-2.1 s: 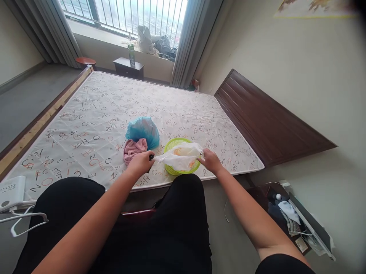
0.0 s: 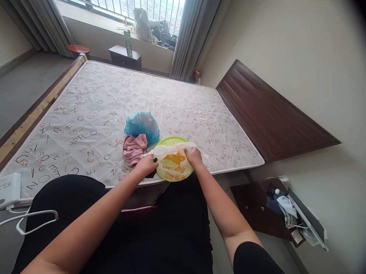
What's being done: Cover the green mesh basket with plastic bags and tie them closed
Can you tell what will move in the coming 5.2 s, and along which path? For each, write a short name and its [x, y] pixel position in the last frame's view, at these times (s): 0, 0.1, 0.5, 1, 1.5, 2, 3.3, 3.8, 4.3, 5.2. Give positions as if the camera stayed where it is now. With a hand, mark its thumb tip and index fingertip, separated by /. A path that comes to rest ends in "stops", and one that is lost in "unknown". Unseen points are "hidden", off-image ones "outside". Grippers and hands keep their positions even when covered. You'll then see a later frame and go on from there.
white plastic bag with orange print: [174, 161] [173, 161] [175, 164] [173, 164] [178, 159] [170, 156] [173, 157] [176, 157] [170, 156] [172, 174]
green mesh basket: [174, 158] [174, 158] [174, 158] [162, 155] [165, 158] [148, 151] [171, 159] [163, 155] stops
small black item: [151, 174] [151, 174] [151, 174] [151, 174] [151, 174] [151, 174] [151, 174] [173, 160] [169, 158] hidden
left hand: [156, 164]/[154, 161] [156, 165]/[155, 161] [159, 169]/[158, 157] [162, 168]/[163, 165] [166, 171]/[162, 167] [159, 169]/[155, 172] [156, 157]/[156, 160] [173, 167]/[173, 170] [149, 140]/[132, 124] [175, 152]/[174, 157]
right hand: [185, 150]/[188, 151] [185, 144]/[188, 145] [171, 140]/[174, 144] [170, 140]/[169, 142] [165, 167]/[167, 159] unknown

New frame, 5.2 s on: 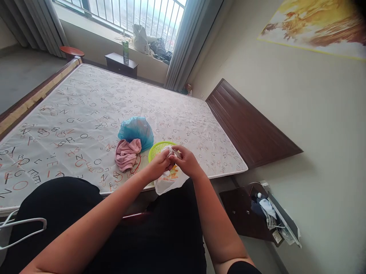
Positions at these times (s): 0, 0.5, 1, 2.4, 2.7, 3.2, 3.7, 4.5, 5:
white plastic bag with orange print: [170, 175] [170, 176] [173, 171] [168, 174] [165, 178] [165, 175] [166, 179] [171, 169] [170, 163]
left hand: [174, 155]/[172, 160] [174, 168]/[176, 163] [174, 163]/[176, 158] [173, 161]/[175, 164] [171, 166]/[173, 168] [168, 170]/[179, 169] [167, 179]/[180, 175] [165, 178]/[172, 177] [164, 178]/[170, 173]
right hand: [171, 156]/[172, 150] [178, 151]/[182, 150] [181, 152]/[180, 155] [171, 164]/[170, 164] [168, 167]/[165, 159] [180, 161]/[171, 158] [169, 163]/[166, 165] [183, 150]/[185, 154] [192, 139]/[192, 143]

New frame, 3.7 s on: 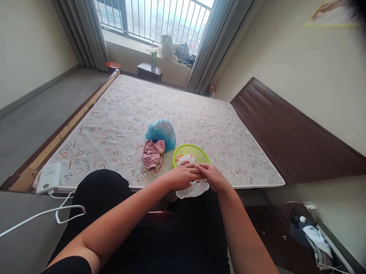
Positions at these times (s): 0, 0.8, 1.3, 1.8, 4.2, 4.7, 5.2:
white plastic bag with orange print: [192, 181] [197, 172] [196, 166] [197, 163] [120, 147] stops
blue plastic bag with red drawstring: [161, 133] [161, 133] [161, 133] [161, 133] [162, 140] [159, 141] [154, 147]
pink cloth: [153, 154] [153, 154] [153, 154] [153, 154] hidden hidden [92, 148]
left hand: [192, 181]/[206, 180] [190, 181]/[198, 181] [189, 180]/[195, 176] [181, 178]/[186, 179] unknown
right hand: [195, 166]/[191, 168] [210, 154]/[211, 158] [219, 143]/[219, 147] [232, 130]/[229, 139] [160, 168]/[159, 163] [158, 163]/[156, 161] [148, 162]/[143, 162]

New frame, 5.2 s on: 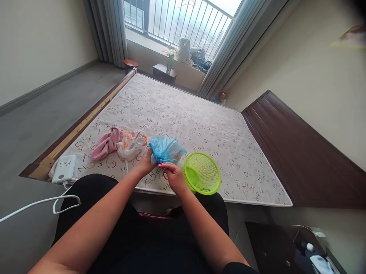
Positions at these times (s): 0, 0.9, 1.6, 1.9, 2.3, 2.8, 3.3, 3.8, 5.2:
blue plastic bag with red drawstring: [166, 151] [171, 160] [168, 168] [169, 167] [168, 168] [168, 169] [167, 169] [168, 171] [169, 175]
left hand: [159, 162]/[156, 149] [167, 174]/[164, 174] [162, 179]/[159, 183] [167, 183]/[166, 183] [167, 187]/[163, 189] [167, 184]/[163, 188] [165, 183]/[162, 181] [162, 182]/[165, 181] [168, 186]/[167, 186]
right hand: [164, 168]/[159, 168] [171, 178]/[171, 176] [190, 171]/[187, 175] [171, 184]/[169, 180] [175, 182]/[175, 181] [170, 185]/[171, 181] [169, 186]/[173, 187] [180, 179]/[180, 180] [187, 179]/[177, 181]

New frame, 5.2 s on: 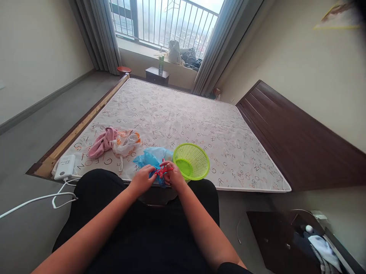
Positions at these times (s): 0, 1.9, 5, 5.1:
blue plastic bag with red drawstring: [154, 162] [146, 168] hidden hidden
right hand: [167, 162]/[161, 166] [169, 163]/[166, 172] unknown

